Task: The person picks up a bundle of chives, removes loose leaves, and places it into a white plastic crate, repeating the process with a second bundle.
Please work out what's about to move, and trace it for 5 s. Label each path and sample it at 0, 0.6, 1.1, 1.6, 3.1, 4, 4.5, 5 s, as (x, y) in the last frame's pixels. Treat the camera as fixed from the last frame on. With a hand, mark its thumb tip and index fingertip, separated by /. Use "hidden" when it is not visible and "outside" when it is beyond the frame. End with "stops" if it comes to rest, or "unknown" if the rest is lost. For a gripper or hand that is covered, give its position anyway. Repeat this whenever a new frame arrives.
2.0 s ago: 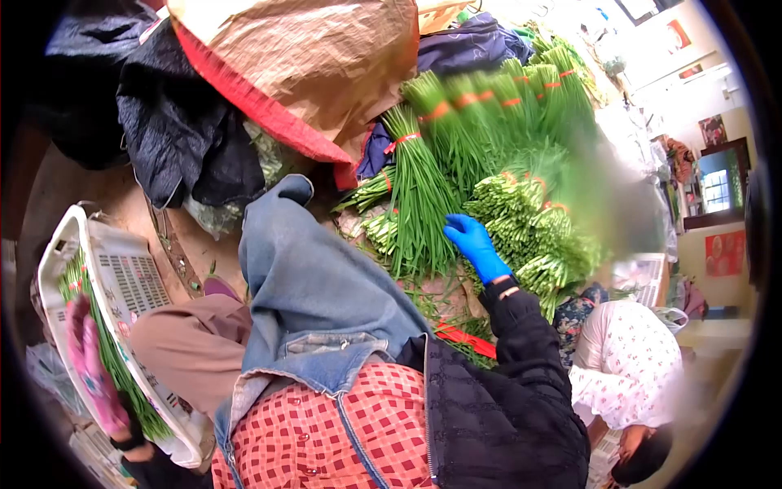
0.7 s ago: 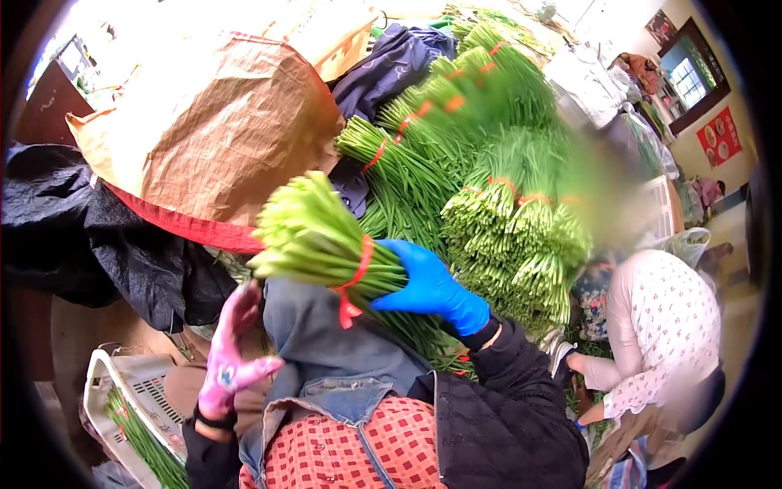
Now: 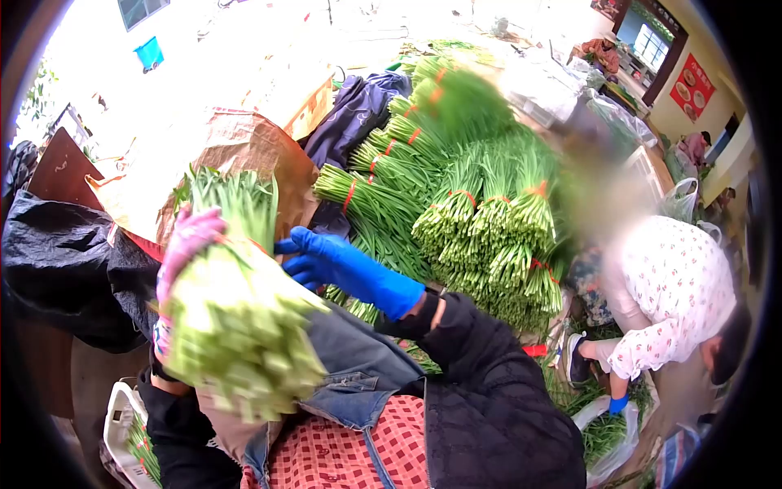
bundle of chives with red tie: (240, 287) (212, 240) (218, 295) (251, 324) (232, 333) (236, 317) (243, 306) (236, 331)
left hand: (228, 272)/(213, 217) (174, 285)/(197, 259) (201, 336)/(209, 311) (223, 357)/(227, 343) (222, 362)/(220, 350) (225, 362)/(223, 344) (222, 364)/(223, 351) (212, 368)/(220, 363)
right hand: (291, 226)/(273, 250) (216, 253)/(206, 245) (231, 300)/(236, 257) (310, 343)/(304, 329) (298, 308)/(299, 300) (283, 328)/(288, 324) (339, 314)/(338, 302) (284, 364)/(290, 351)

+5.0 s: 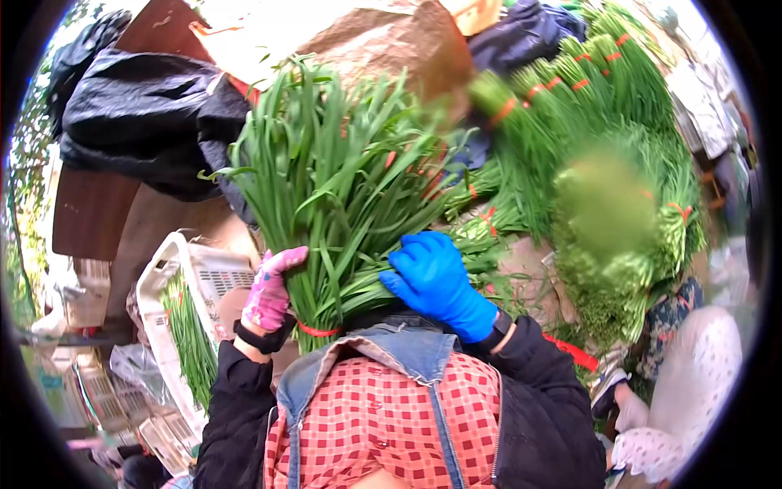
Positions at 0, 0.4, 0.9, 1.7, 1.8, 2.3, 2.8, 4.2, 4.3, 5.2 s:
bundle of chives with red tie: (336, 214) (324, 206) (333, 211) (328, 202) (326, 203) (339, 211) (346, 217) (348, 227) (345, 226) (345, 219)
left hand: (289, 250)/(301, 245) (315, 252)/(321, 238) (297, 279)/(317, 237) (292, 267)/(296, 227) (297, 266)/(302, 233) (317, 254)/(318, 222) (315, 245)/(319, 223) (317, 236)/(322, 232) (315, 233)/(321, 230) (329, 234)/(335, 213)
right hand: (383, 274)/(396, 261) (332, 264)/(340, 238) (363, 277)/(370, 250) (439, 220)/(441, 203) (468, 201)/(473, 184) (359, 244)/(365, 218) (402, 233)/(394, 199) (365, 203)/(355, 181) (360, 201)/(353, 175) (361, 209)/(365, 200)

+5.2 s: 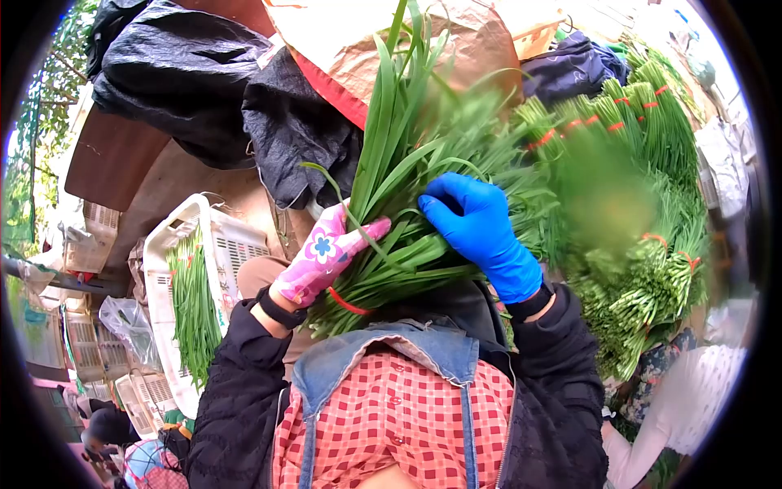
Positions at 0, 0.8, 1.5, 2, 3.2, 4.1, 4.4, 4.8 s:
bundle of chives with red tie: (406, 208) (446, 223) (485, 247) (483, 264) (437, 223) (486, 268) (477, 279) (452, 278)
left hand: (390, 219)/(395, 201) (405, 238)/(417, 216) (433, 321)/(462, 265) (437, 340)/(483, 306) (421, 238)/(419, 212) (458, 323)/(474, 249) (424, 333)/(436, 241) (379, 348)/(385, 278)
right hand: (423, 202)/(427, 194) (583, 250)/(577, 247) (582, 223)/(574, 210) (520, 277)/(525, 241) (444, 257)/(448, 224) (503, 357)/(508, 338) (482, 288)/(489, 261) (488, 296)/(487, 270)

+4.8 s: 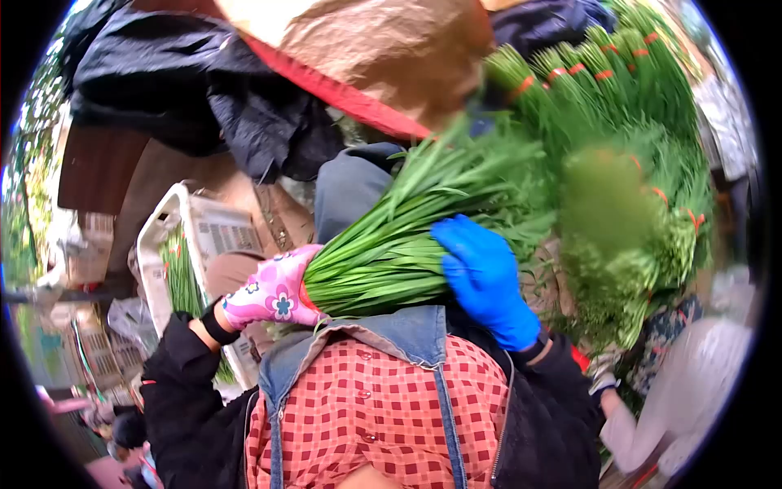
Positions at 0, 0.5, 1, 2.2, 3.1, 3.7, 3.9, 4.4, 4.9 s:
bundle of chives with red tie: (403, 238) (193, 265) (159, 258) (146, 299) (193, 288) (203, 293) (191, 299) (208, 294) (189, 278)
left hand: (331, 318)/(335, 244) (221, 219)/(236, 190) (169, 297)/(106, 290) (138, 253)/(142, 249) (191, 248)/(175, 248) (224, 291)/(203, 286) (224, 291)/(202, 285) (226, 290)/(204, 283) (223, 297)/(212, 286)
right hand: (445, 258)/(443, 228) (308, 243)/(220, 111) (180, 230)/(174, 172) (222, 202)/(215, 192) (204, 222)/(195, 220) (208, 268)/(210, 263) (193, 266)/(196, 258) (200, 229)/(204, 227) (255, 155)/(264, 147)

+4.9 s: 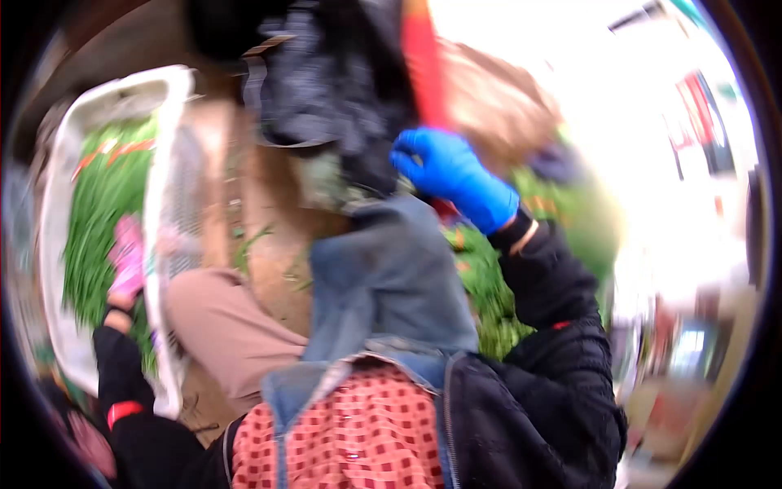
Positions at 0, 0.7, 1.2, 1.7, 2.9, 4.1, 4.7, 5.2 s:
bundle of chives with red tie: hidden (525, 232) (525, 227) (547, 248) (562, 245) (530, 258) (520, 254) (526, 249)
left hand: (149, 255)/(137, 231) (354, 258)/(330, 217) (383, 287)/(372, 260) (488, 258)/(478, 241) (556, 243)/(551, 234) (509, 243)/(503, 238) (506, 233)/(497, 235) (527, 246)/(515, 238)
right hand: (397, 153)/(402, 151) (517, 229)/(538, 221) (509, 207)/(532, 202) (543, 246)/(574, 236) (588, 246)/(579, 231) (529, 301)/(532, 286) (522, 293)/(526, 280) (538, 301)/(535, 292)

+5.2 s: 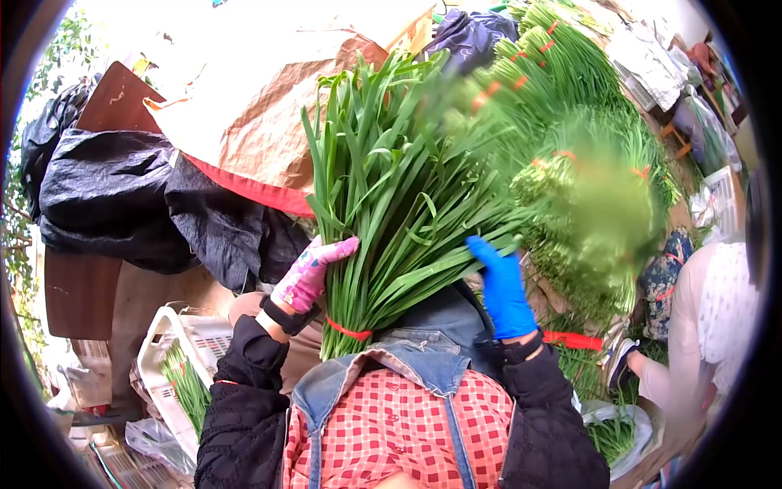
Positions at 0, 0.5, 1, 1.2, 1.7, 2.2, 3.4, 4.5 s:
bundle of chives with red tie: (389, 220) (386, 225) (394, 228) (406, 233) (420, 251) (429, 262) (440, 268) (432, 263)
left hand: (354, 236)/(364, 227) (361, 244)/(370, 232) (337, 263)/(363, 231) (373, 262)/(380, 237) (394, 276)/(395, 243) (394, 261)/(404, 250) (409, 273)/(414, 259) (404, 262)/(408, 244)
right hand: (472, 242)/(474, 228) (386, 252)/(398, 239) (422, 265)/(425, 252) (429, 279)/(441, 246) (473, 261)/(473, 248) (551, 264)/(557, 232) (504, 285)/(503, 269) (468, 240)/(468, 225)

